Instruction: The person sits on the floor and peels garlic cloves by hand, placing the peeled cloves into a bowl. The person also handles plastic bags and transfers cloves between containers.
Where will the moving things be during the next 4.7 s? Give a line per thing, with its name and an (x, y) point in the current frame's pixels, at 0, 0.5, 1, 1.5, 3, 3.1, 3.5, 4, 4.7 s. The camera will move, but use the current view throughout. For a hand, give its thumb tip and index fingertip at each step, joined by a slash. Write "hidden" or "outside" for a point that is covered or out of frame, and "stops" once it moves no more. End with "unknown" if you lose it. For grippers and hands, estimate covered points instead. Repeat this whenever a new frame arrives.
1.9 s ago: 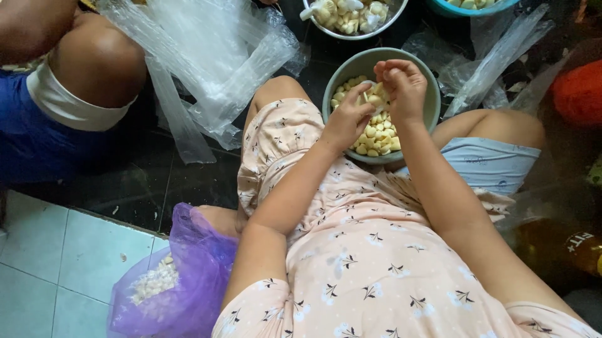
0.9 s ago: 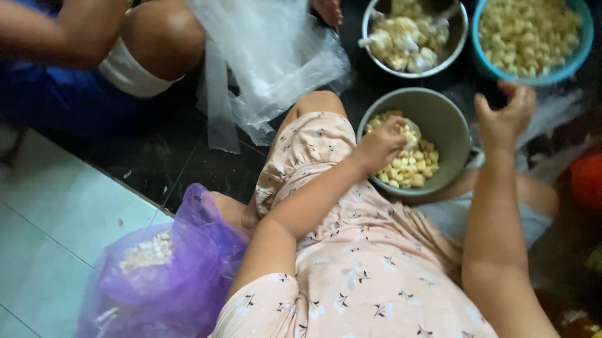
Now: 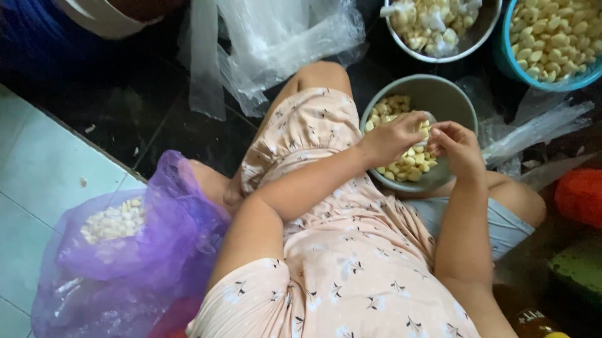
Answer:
small clear bag of garlic cloves: (424, 129) (425, 133) (427, 128) (448, 141) (410, 179) (415, 173) (412, 151) (424, 162) (414, 121)
left hand: (416, 140)/(413, 142) (410, 141)/(414, 142) (408, 129)/(420, 131) (442, 150)/(452, 141) (424, 176)/(422, 188) (430, 170)/(428, 180) (414, 152)/(421, 148) (423, 160)/(423, 155) (424, 125)/(429, 133)
right hand: (432, 129)/(430, 125) (435, 125)/(438, 123) (447, 124)/(455, 116) (414, 141)/(441, 110) outside/(598, 166) (545, 163)/(555, 160) (467, 168)/(466, 161) (433, 156)/(446, 128) (424, 163)/(419, 167)

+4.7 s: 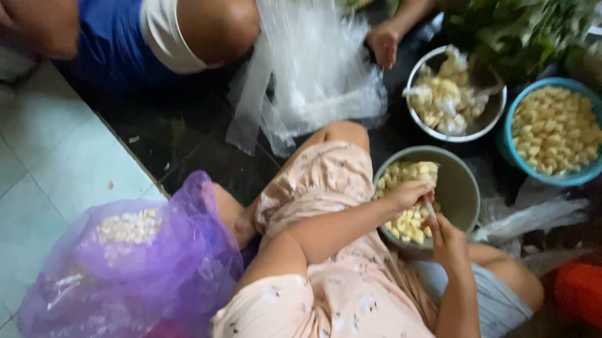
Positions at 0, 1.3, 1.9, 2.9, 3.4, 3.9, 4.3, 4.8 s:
small clear bag of garlic cloves: (424, 178) (426, 205) (423, 199) (422, 198) (425, 202) (444, 122) (427, 98) (427, 98)
left hand: (433, 184)/(437, 192) (431, 209)/(438, 204) (437, 194)/(442, 196) (443, 195)/(442, 191) (447, 189)/(446, 190) (410, 147)/(409, 137) (317, 97)/(299, 85) (259, 81)/(218, 73)
right hand: (431, 218)/(425, 221) (442, 194)/(445, 191) (445, 191)/(442, 192) (439, 193)/(437, 192) (445, 193)/(435, 184) (486, 155)/(462, 138) (453, 207)/(460, 199) (366, 104)/(396, 97)

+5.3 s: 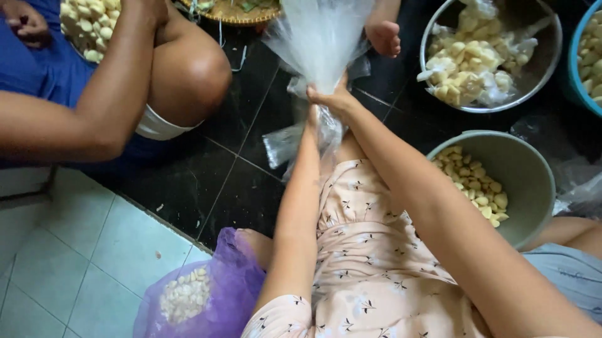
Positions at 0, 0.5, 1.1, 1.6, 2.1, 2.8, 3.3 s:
bunch of empty clear plastic bags: (318, 56) (357, 110) outside outside outside outside outside
left hand: (318, 82)/(278, 73) (397, 169)/(385, 116) (438, 278)/(444, 244) (440, 279)/(452, 253) (440, 277)/(449, 251) (475, 323)/(441, 228) outside/(395, 281)
right hand: (306, 92)/(343, 67) (378, 117)/(383, 97) (599, 252)/(600, 258) (551, 264)/(542, 263) (564, 262)/(556, 262) outside (521, 102)/(520, 101)

